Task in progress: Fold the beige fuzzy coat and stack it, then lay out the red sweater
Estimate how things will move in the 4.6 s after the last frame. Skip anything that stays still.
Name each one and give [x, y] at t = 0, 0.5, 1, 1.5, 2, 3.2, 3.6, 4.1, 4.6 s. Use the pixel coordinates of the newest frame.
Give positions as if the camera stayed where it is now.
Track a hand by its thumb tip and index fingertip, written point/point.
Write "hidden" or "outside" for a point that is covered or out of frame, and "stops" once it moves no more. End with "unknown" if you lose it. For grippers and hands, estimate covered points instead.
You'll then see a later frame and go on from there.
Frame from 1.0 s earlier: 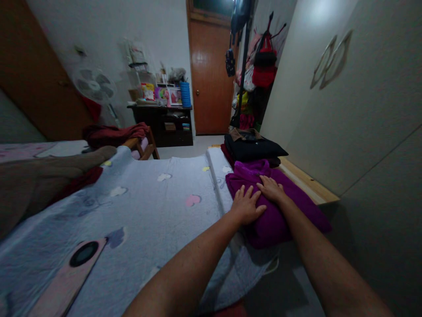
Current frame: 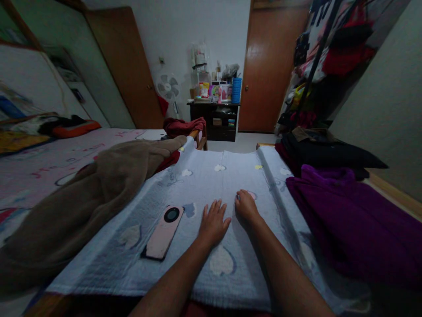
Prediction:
beige fuzzy coat: [102, 189] [102, 189] [102, 189] [102, 189] [89, 191] [131, 194] [125, 195] [133, 191] [136, 178]
left hand: [229, 220]/[227, 206] [202, 198]/[203, 195] [200, 194]/[201, 195] [198, 196]/[199, 194] [147, 182]/[138, 173] [206, 201]/[210, 202] [152, 191]/[142, 178] [138, 191]/[124, 183] [181, 174]/[174, 158]

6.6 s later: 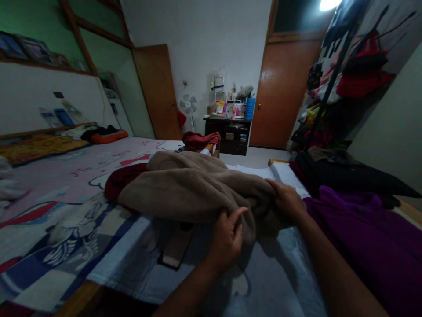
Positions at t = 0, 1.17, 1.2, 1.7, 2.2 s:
beige fuzzy coat: [204, 192] [227, 213] [228, 213] [228, 215] [242, 205]
left hand: [240, 228]/[249, 210] [204, 192]/[213, 181] [205, 192]/[212, 183] [218, 203]/[224, 196] [275, 249]/[279, 230]

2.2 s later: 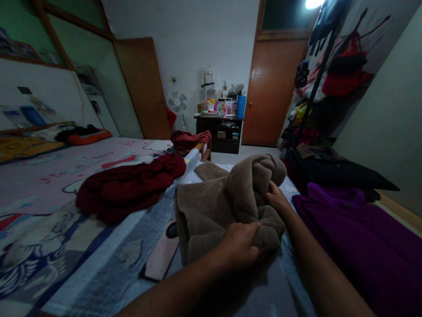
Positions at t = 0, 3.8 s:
left hand: [264, 254]/[268, 233] [197, 160]/[200, 151]
right hand: [265, 195]/[261, 181] [273, 170]/[274, 164]

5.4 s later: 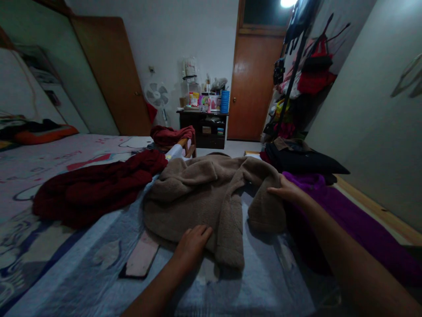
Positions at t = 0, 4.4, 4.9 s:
beige fuzzy coat: [211, 203] [210, 217] [214, 212]
right hand: [268, 189]/[272, 176] [230, 210]/[232, 204] [248, 168]/[249, 163]

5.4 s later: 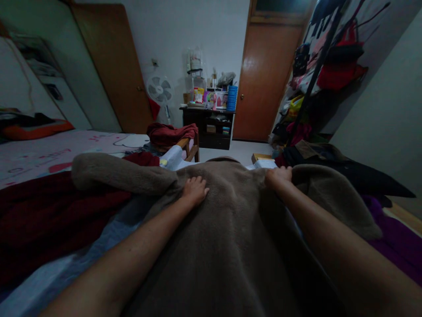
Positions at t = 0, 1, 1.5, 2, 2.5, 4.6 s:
beige fuzzy coat: [221, 233] [218, 222] [218, 222] [217, 221] [218, 218] [214, 216]
left hand: [210, 189]/[206, 185] [198, 164]/[196, 166] unknown
right hand: [265, 178]/[266, 175] [243, 172]/[249, 169] [243, 175]/[247, 171] [246, 166]/[247, 165] [247, 161]/[245, 161] [226, 187]/[227, 181]

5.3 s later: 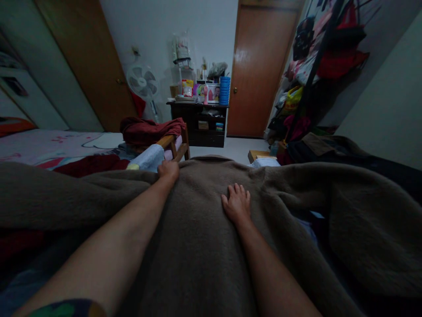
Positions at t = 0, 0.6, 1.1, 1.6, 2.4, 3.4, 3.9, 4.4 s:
beige fuzzy coat: [208, 233] [217, 237] [213, 235] [211, 236] [199, 252] [204, 245] [210, 278] [210, 305]
right hand: [223, 196]/[227, 188] [229, 194]/[237, 186] [230, 177]/[241, 173] [234, 177]/[242, 174] [230, 216]/[237, 203] [231, 217]/[236, 205] [254, 239]/[255, 221] outside/[258, 279]

